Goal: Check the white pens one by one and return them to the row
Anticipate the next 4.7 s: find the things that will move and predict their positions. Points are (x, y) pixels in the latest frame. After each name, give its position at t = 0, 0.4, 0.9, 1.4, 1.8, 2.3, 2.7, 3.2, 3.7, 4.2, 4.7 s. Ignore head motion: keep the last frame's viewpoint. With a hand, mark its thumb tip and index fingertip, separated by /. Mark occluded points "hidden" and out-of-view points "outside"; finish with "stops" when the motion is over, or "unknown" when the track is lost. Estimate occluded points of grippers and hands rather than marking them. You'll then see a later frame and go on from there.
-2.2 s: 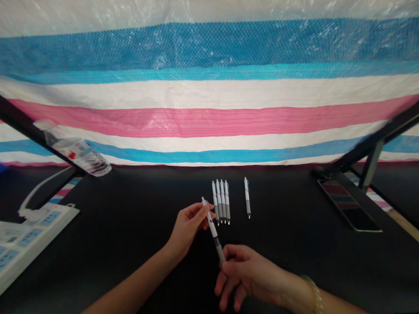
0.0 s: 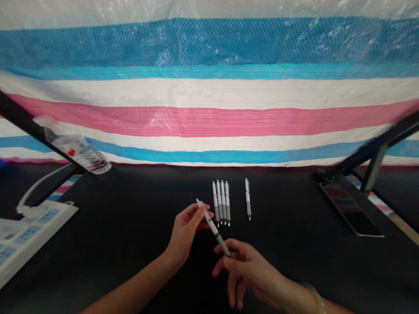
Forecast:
white pen with grey grip: (214, 229) (213, 229) (214, 229) (214, 229) (215, 228) (213, 227) (214, 230) (214, 228) (213, 229) (210, 202) (211, 203)
left hand: (207, 206)/(210, 209) (207, 205)/(209, 208) (207, 205)/(210, 208) (207, 205)/(210, 208) (208, 207)/(212, 210) (216, 210)/(209, 192) (217, 213)/(209, 199) (216, 212)/(209, 195) (215, 210)/(208, 196) (215, 192)/(212, 178) (214, 217)/(213, 207)
right hand: (221, 258)/(220, 255) (224, 249)/(221, 257) (226, 246)/(223, 265) (226, 245)/(219, 267) (223, 250)/(224, 276) (227, 245)/(213, 254) (227, 246)/(212, 256) (227, 248)/(212, 259) (227, 248)/(213, 257) (228, 263)/(215, 262) (259, 213)/(241, 203)

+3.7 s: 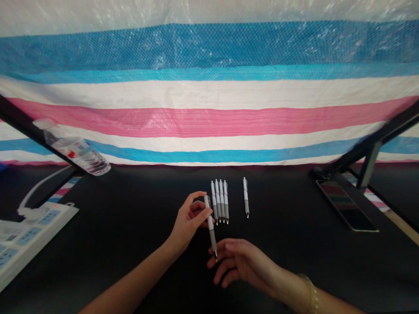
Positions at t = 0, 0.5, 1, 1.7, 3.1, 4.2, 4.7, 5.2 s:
white pen with grey grip: (211, 227) (209, 201) stops
white pen with grey grip: (245, 197) (245, 197) (246, 196) (252, 210) (218, 244) (216, 234) (217, 232) (219, 229)
left hand: (213, 208)/(206, 195) (213, 191)/(210, 177) (212, 215)/(212, 205) (218, 231)/(217, 241) (191, 229)/(196, 253) (191, 223)/(197, 244) (188, 222)/(195, 242) (185, 220)/(194, 239)
right hand: (225, 245)/(211, 254) (226, 259)/(214, 258) (257, 211)/(239, 201) (266, 210)/(271, 212) (241, 237)/(244, 264) (241, 236)/(242, 248) (247, 230)/(248, 237) (262, 228)/(265, 233)

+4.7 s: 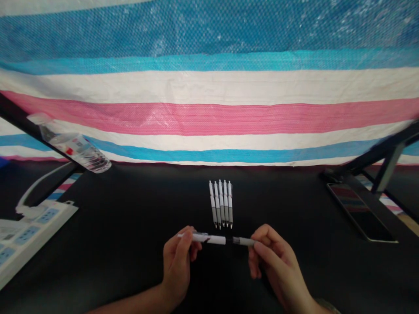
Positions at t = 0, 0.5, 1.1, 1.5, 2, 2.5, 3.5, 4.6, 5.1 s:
white pen with grey grip: (221, 240) (223, 237) (217, 241) (216, 240) (216, 243) (217, 249) (211, 230) stops
left hand: (190, 227)/(197, 249) (186, 225)/(195, 246) (189, 229)/(198, 250) (190, 228)/(198, 249) (190, 228)/(197, 252) (192, 229)/(197, 252) (214, 223)/(210, 202) (213, 218)/(204, 194) (211, 217)/(204, 194)
right hand: (254, 239)/(255, 246) (270, 237)/(274, 242) (243, 250)/(237, 245) (244, 251)/(239, 240) (240, 251)/(237, 257) (238, 267)/(243, 283) (227, 262)/(230, 272) stops

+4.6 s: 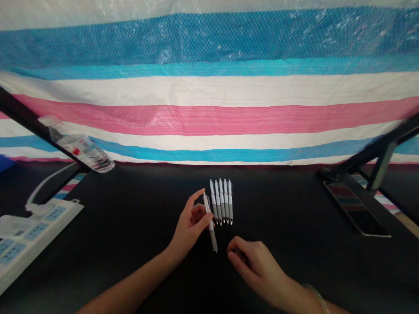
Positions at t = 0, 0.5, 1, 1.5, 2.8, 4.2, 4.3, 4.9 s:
white pen with grey grip: (213, 201) (213, 201) (213, 201) (213, 201) (213, 201) (213, 201) (213, 201) (232, 206)
white pen with grey grip: (210, 222) (210, 223) (208, 210) (210, 201) (213, 202) (225, 205) (225, 205) (227, 210)
row of four white pens: (224, 201) (224, 201) (224, 201) (224, 201) (224, 201) (241, 204) (241, 204) (243, 207)
left hand: (214, 213)/(206, 191) (212, 212)/(205, 192) (209, 204)/(203, 183) (204, 208)/(212, 195) (206, 211)/(214, 210) (218, 226)/(231, 214) (219, 228)/(232, 217) (219, 232)/(235, 220)
right hand: (228, 254)/(230, 263) (228, 254)/(229, 263) (227, 252)/(229, 260) (236, 232)/(235, 237) (248, 216)/(239, 206) (245, 231)/(234, 209) (246, 232)/(233, 210) (247, 229)/(239, 216)

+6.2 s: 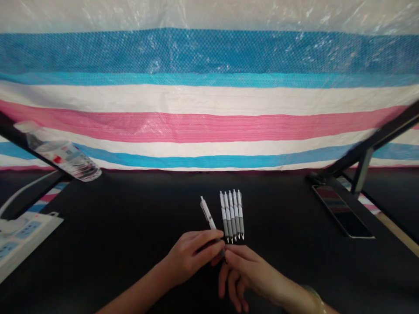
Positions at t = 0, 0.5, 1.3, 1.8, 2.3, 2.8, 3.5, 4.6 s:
white pen with grey grip: (212, 225) (216, 236) (215, 236) (215, 237) (215, 237) (214, 236) (206, 234) (211, 235)
left hand: (215, 253)/(225, 246) (217, 230)/(222, 221) (217, 225)/(219, 222) (218, 228)/(222, 220) (218, 227)/(221, 219) (217, 226)/(221, 218) (204, 209)/(205, 205) (214, 228)/(214, 227)
right hand: (224, 250)/(214, 267) (220, 258)/(215, 279) (221, 254)/(209, 267) (220, 254)/(210, 268) (220, 256)/(212, 268) (219, 263)/(211, 269) (212, 295)/(218, 288) (219, 260)/(210, 271)

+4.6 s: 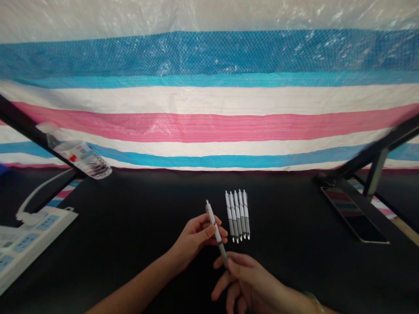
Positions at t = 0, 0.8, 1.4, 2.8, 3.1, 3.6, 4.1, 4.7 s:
white pen with grey grip: (217, 234) (218, 234) (218, 234) (214, 237) (214, 236) (211, 224) (219, 215) (219, 215)
left hand: (220, 227)/(220, 225) (221, 227)/(220, 225) (221, 229)/(221, 227) (219, 224)/(212, 200) (218, 221)/(211, 200) (215, 215)/(209, 192) (221, 206)/(218, 187) (212, 221)/(212, 211)
right hand: (225, 258)/(216, 269) (225, 261)/(222, 267) (225, 263)/(224, 278) (232, 283)/(214, 266) (231, 283)/(212, 267) (222, 289)/(212, 286) (233, 247)/(224, 246) (231, 249)/(222, 250)

